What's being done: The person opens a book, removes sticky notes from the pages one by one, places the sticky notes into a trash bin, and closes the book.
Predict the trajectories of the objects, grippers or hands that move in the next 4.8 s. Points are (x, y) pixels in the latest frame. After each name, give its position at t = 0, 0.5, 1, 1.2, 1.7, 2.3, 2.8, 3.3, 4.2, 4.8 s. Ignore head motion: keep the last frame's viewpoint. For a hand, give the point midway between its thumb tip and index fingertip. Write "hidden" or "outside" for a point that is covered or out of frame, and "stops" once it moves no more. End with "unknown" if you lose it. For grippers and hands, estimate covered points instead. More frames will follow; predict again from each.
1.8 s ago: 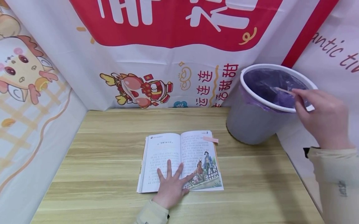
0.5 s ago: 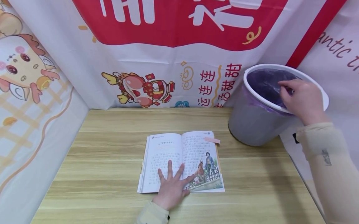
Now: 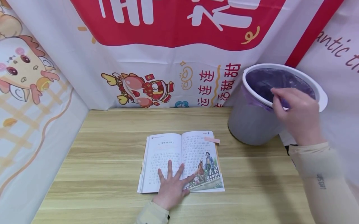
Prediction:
pink sticky note strip: (212, 139) (212, 139) (212, 139) (212, 139) (212, 139) (212, 140) (212, 140) (212, 139) (225, 132) (238, 109)
right hand: (270, 92) (244, 123) (227, 140) (224, 144) (219, 145) (214, 142) (210, 140) (211, 139) (218, 130) (242, 111)

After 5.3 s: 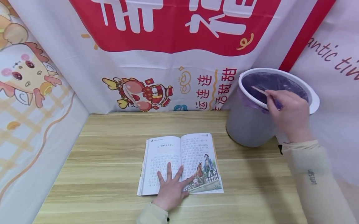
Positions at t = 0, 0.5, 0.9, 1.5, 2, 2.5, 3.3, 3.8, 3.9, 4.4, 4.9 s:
paperback book: (181, 164) (181, 164) (181, 164) (181, 164) (181, 164) (181, 164) (180, 163) (183, 163) (183, 163) (193, 164) (191, 163)
pink sticky note strip: (260, 91) (268, 88) (264, 97) hidden hidden hidden hidden hidden hidden hidden hidden
right hand: (263, 93) (271, 91) (269, 93) (278, 90) (243, 132) (221, 153) (215, 154) (212, 153) (212, 155) (219, 157) (212, 157)

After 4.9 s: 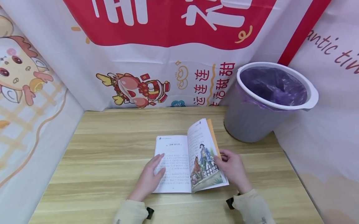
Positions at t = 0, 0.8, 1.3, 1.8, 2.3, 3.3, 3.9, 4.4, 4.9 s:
paperback book: (189, 161) (181, 161) (174, 160) (173, 164) stops
left hand: (162, 160) (152, 159) (149, 158) (150, 160) (153, 163) stops
right hand: (210, 154) (189, 155) (165, 158) (161, 177) (162, 177) (195, 159) (191, 163) (192, 159) (183, 159)

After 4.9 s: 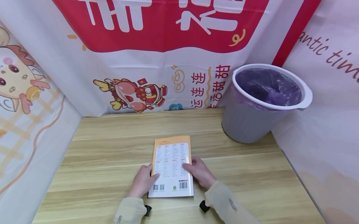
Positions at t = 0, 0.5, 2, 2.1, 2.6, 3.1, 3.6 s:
paperback book: (172, 166) (176, 162) (209, 155) (204, 156) (192, 161) (188, 166) (188, 167)
right hand: (182, 161) (182, 153) (204, 143) (199, 145) (176, 159) (169, 172) (170, 183)

